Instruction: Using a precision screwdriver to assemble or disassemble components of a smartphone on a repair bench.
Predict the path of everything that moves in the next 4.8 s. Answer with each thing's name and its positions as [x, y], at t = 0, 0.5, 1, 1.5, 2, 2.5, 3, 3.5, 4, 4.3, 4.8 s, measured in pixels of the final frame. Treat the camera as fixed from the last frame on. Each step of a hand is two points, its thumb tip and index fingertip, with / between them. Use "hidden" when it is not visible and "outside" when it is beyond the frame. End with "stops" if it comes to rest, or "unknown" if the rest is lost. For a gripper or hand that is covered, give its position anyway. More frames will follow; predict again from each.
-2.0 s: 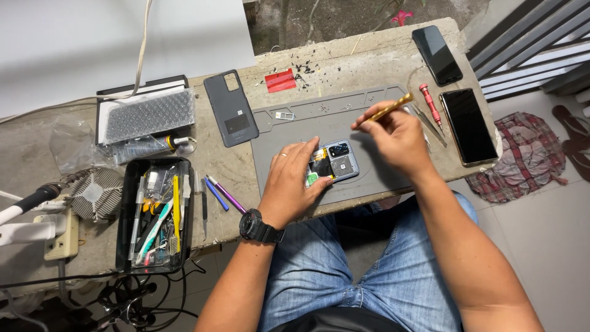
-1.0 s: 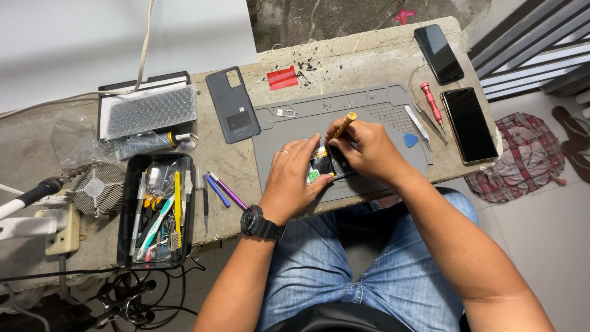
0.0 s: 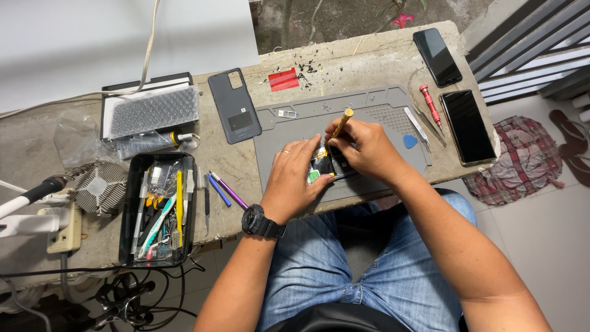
gold precision screwdriver: [341, 124] [336, 126] [336, 126] [336, 130] [335, 134] [337, 127] [335, 130] [408, 79] [394, 83] stops
left hand: [333, 178]/[319, 136] [332, 179]/[319, 136] [348, 132]/[344, 118] [333, 129]/[334, 95] [328, 147]/[327, 113] [325, 175]/[316, 153] stops
right hand: [332, 140]/[329, 132] [330, 138]/[330, 132] [325, 136]/[334, 137] [341, 122]/[326, 116] [330, 125]/[327, 105] [328, 128]/[325, 110] [329, 132]/[319, 108] [385, 90]/[391, 80] [377, 94]/[379, 87] stops

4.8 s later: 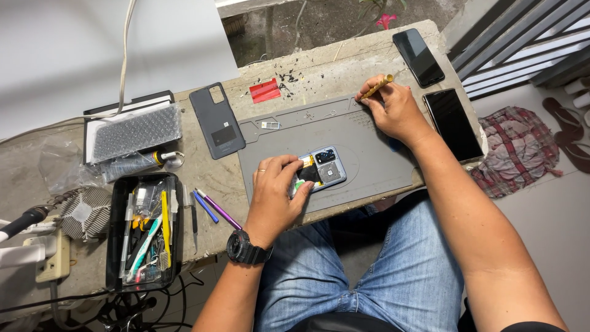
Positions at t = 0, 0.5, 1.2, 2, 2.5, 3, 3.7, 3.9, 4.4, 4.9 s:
gold precision screwdriver: [374, 89] [372, 90] [372, 114] [346, 176] [337, 172] [338, 165] [335, 161] [334, 164] [330, 171] [331, 170]
left hand: [311, 184]/[302, 165] [311, 183]/[302, 165] [309, 181]/[301, 164] [304, 178]/[302, 163] [304, 177]/[302, 162] [303, 179]/[302, 163] [331, 169]/[341, 151] [339, 177]/[333, 131] [319, 181]/[321, 154] [315, 192]/[304, 166]
right hand: [362, 98]/[361, 92] [362, 96]/[360, 92] [349, 128]/[350, 120] [328, 180]/[327, 178] [328, 179]/[323, 176] [330, 179]/[327, 170] [345, 166]/[342, 143] [334, 168]/[321, 161] [325, 171]/[315, 152] [323, 175]/[318, 152]

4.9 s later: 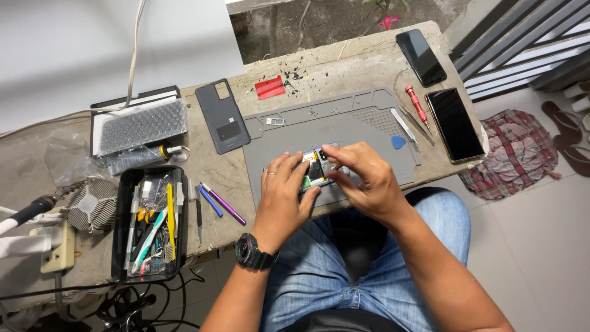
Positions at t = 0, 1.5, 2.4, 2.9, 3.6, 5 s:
gold precision screwdriver: [336, 166] [381, 82] [388, 83] [386, 83] [380, 82] [380, 95]
right hand: [327, 171]/[322, 147] [365, 96]/[372, 85] [373, 99]/[375, 89] [374, 96]/[379, 86] [368, 96]/[374, 89] [363, 109]/[366, 102]

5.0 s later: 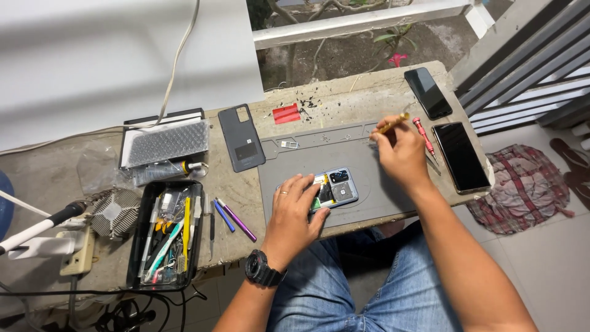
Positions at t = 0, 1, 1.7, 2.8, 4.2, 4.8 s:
gold precision screwdriver: [390, 125] [362, 179] [348, 182] [340, 172] [343, 171] [344, 175]
left hand: [326, 211]/[318, 186] [327, 210]/[318, 185] [326, 209]/[318, 185] [339, 192]/[329, 167] [327, 195]/[328, 179] [326, 193]/[327, 181]
right hand: [374, 137]/[377, 131] [342, 187]/[345, 181] [337, 186]/[335, 183] [332, 183]/[338, 182] [334, 176]/[335, 151] [334, 180]/[330, 169]

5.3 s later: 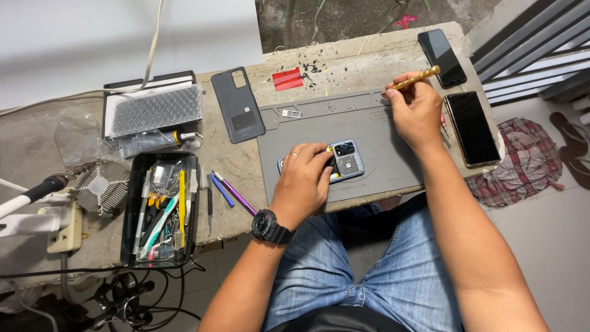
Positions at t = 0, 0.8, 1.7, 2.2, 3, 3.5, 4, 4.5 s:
gold precision screwdriver: [410, 81] [403, 86] [403, 88] [403, 89] [395, 93] [401, 91] [386, 148] [377, 151]
right hand: [390, 91]/[395, 84] [382, 97]/[386, 89] [382, 98]/[387, 90] [381, 99]/[387, 91] [378, 98]/[381, 94] [383, 98]/[385, 94] [365, 153]/[368, 148] [359, 154]/[361, 151]

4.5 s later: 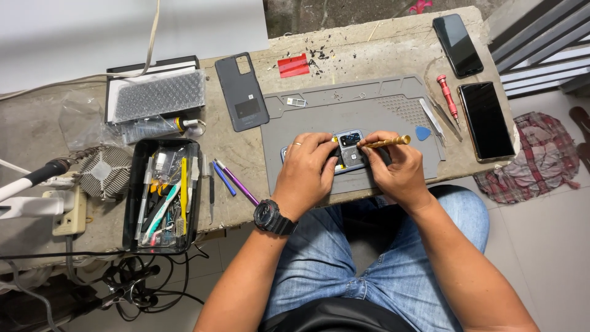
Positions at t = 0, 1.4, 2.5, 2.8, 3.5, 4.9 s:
gold precision screwdriver: [383, 143] [375, 126] [379, 127] [368, 131] [426, 74] [410, 75]
left hand: [334, 158]/[336, 145] [366, 130]/[380, 94] [327, 163]/[325, 142] stops
right hand: [365, 145]/[367, 142] [380, 129]/[377, 103] [366, 133]/[371, 103] [360, 138]/[360, 109] [403, 83]/[410, 76] [393, 87]/[399, 80]

